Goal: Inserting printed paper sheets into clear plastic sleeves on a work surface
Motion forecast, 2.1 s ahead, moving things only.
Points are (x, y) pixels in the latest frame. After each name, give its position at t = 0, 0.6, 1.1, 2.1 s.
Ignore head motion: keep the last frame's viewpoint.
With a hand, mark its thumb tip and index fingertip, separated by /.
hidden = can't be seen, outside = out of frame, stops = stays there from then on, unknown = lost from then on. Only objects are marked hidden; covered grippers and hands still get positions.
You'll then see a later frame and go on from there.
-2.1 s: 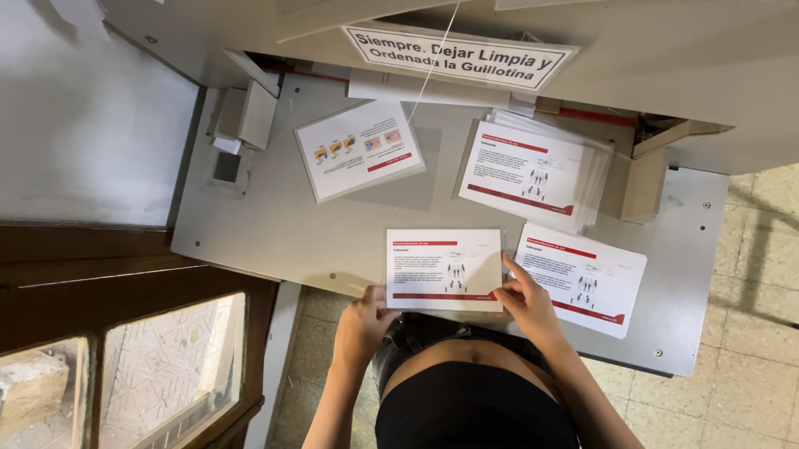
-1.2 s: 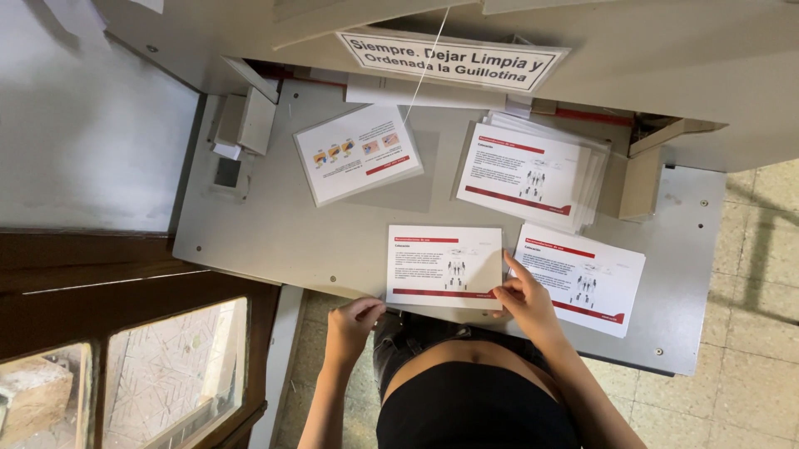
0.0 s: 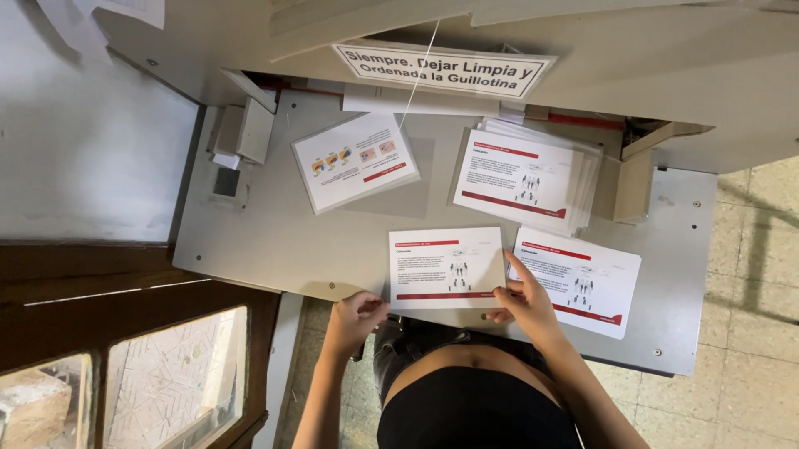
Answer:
sleeved sheet with black figure diagrams: (447, 268) (445, 257) (461, 245) (522, 167)
left hand: (393, 309)/(385, 303) (387, 278)/(386, 261) (398, 260)/(394, 249) (370, 192)/(352, 158)
right hand: (496, 291)/(506, 254) (502, 282)/(516, 240) (520, 275)/(536, 234) (582, 209)/(609, 192)

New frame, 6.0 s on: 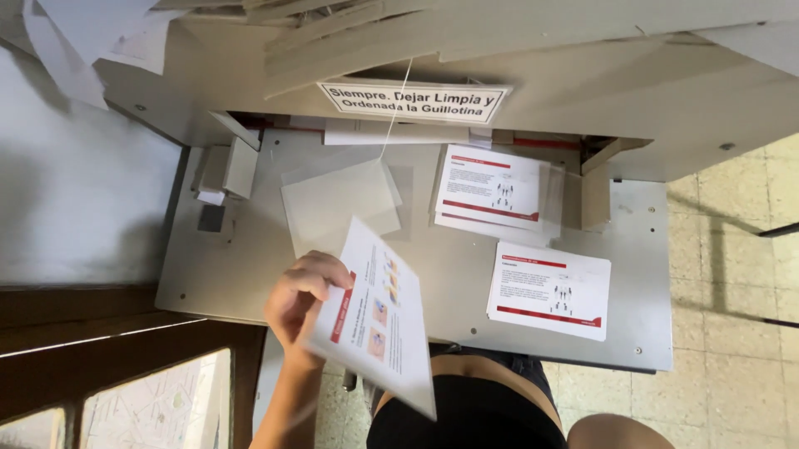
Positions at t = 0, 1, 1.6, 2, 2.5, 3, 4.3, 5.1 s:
sleeved sheet with colorful illustrations: (375, 314) (377, 355) (379, 352) (384, 356) (501, 211) (491, 195) stops
clear plastic sleeve: (340, 208) (340, 208) (340, 208) (340, 208) (340, 208) (340, 208) (355, 206) (355, 203)
left hand: (320, 293)/(327, 304) (331, 317)/(328, 328) (335, 321)/(332, 331) (316, 314)/(351, 299) (375, 242)/(368, 209) (378, 236)/(363, 209) (380, 232)/(367, 212) (379, 236)/(354, 218)

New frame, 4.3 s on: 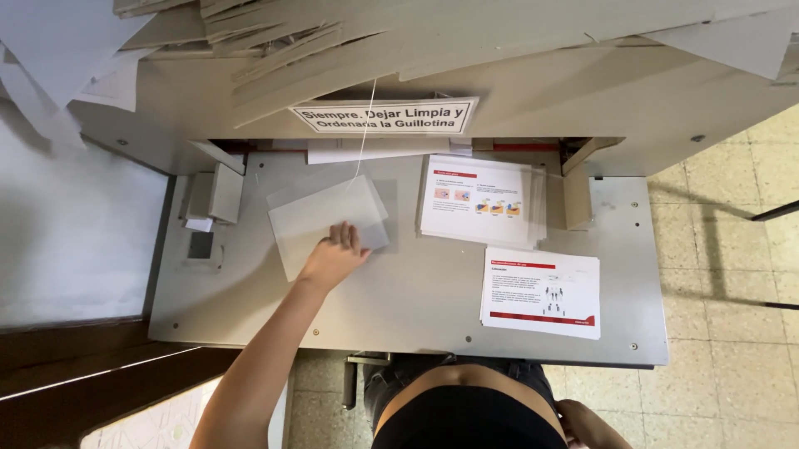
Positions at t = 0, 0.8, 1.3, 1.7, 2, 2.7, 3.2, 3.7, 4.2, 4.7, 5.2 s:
clear plastic sleeve: (327, 229) (328, 227) (328, 231) (288, 384) (341, 431) (415, 364) (439, 352) (434, 331) (411, 328) (412, 346) (337, 312)
paper sheet with black figure diagrams: (541, 292) (541, 292) (541, 292) (541, 292) (541, 292) (541, 292) (541, 292) (541, 290) (540, 293) (490, 302) (441, 300)
left hand: (366, 249)/(352, 230) (366, 253)/(340, 237) (331, 240)/(340, 230) (274, 297)/(294, 311) (338, 294)/(350, 278) (449, 318)/(432, 301) (440, 317)/(423, 297) (377, 315)/(373, 308) (325, 316)/(328, 316) (395, 329)/(399, 343) (408, 345)/(419, 351)
right hand: (556, 401)/(554, 417) (558, 400)/(552, 416) (553, 418)/(547, 411) (484, 332)/(471, 321) (435, 312)/(427, 290) (466, 302)/(439, 291) (467, 297)/(442, 293) (550, 315)/(607, 304) (580, 318)/(599, 312) (539, 326)/(541, 322) (481, 315)/(484, 323)

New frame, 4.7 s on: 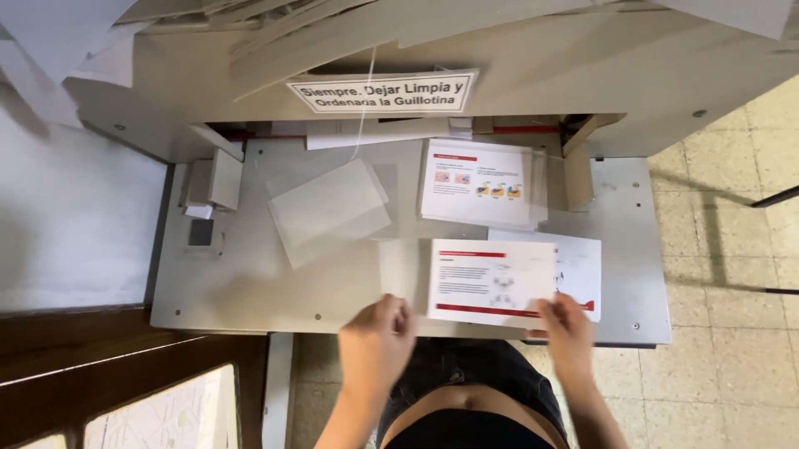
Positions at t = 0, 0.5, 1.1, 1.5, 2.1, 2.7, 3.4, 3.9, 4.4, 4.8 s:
paper sheet with black figure diagrams: (492, 283) (441, 282) (432, 282) (427, 283) (425, 281) (425, 280) (423, 280) (428, 281) (427, 280) (421, 282)
left hand: (398, 306)/(402, 320) (411, 322)/(421, 327) (425, 319)/(432, 317) (434, 308)/(438, 312) (434, 300)/(434, 307) (439, 299)/(436, 307) (437, 311)/(441, 307) (440, 304)/(443, 309) (442, 301)/(443, 307) (452, 293)/(447, 297)
right hand: (541, 305)/(543, 301) (483, 295)/(486, 304) (473, 296)/(476, 300) (470, 299)/(473, 303) (469, 298)/(472, 307) (470, 299)/(477, 311) (469, 300)/(478, 313) (479, 303)/(475, 292) (478, 301)/(477, 292) (471, 299)/(487, 279)

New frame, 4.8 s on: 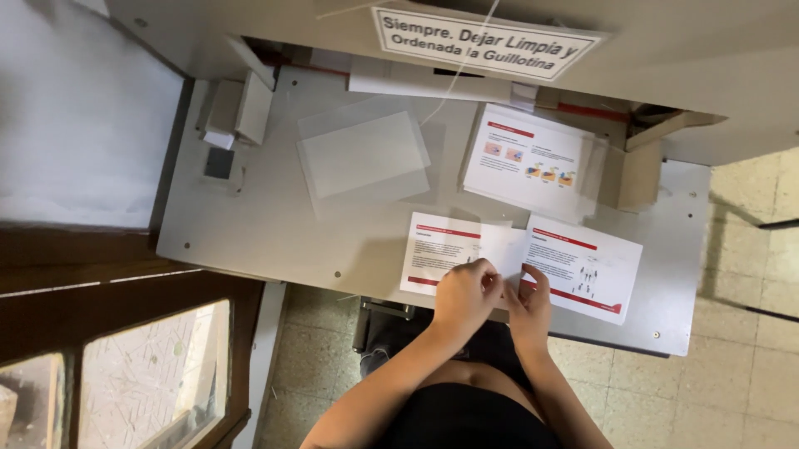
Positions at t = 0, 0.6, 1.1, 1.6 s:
left hand: (498, 279)/(491, 281) (514, 272)/(523, 251) (518, 296)/(529, 252) (481, 284)/(479, 241)
right hand: (508, 285)/(527, 266) (510, 283)/(525, 269) (513, 313)/(527, 307) (549, 318)/(539, 303)

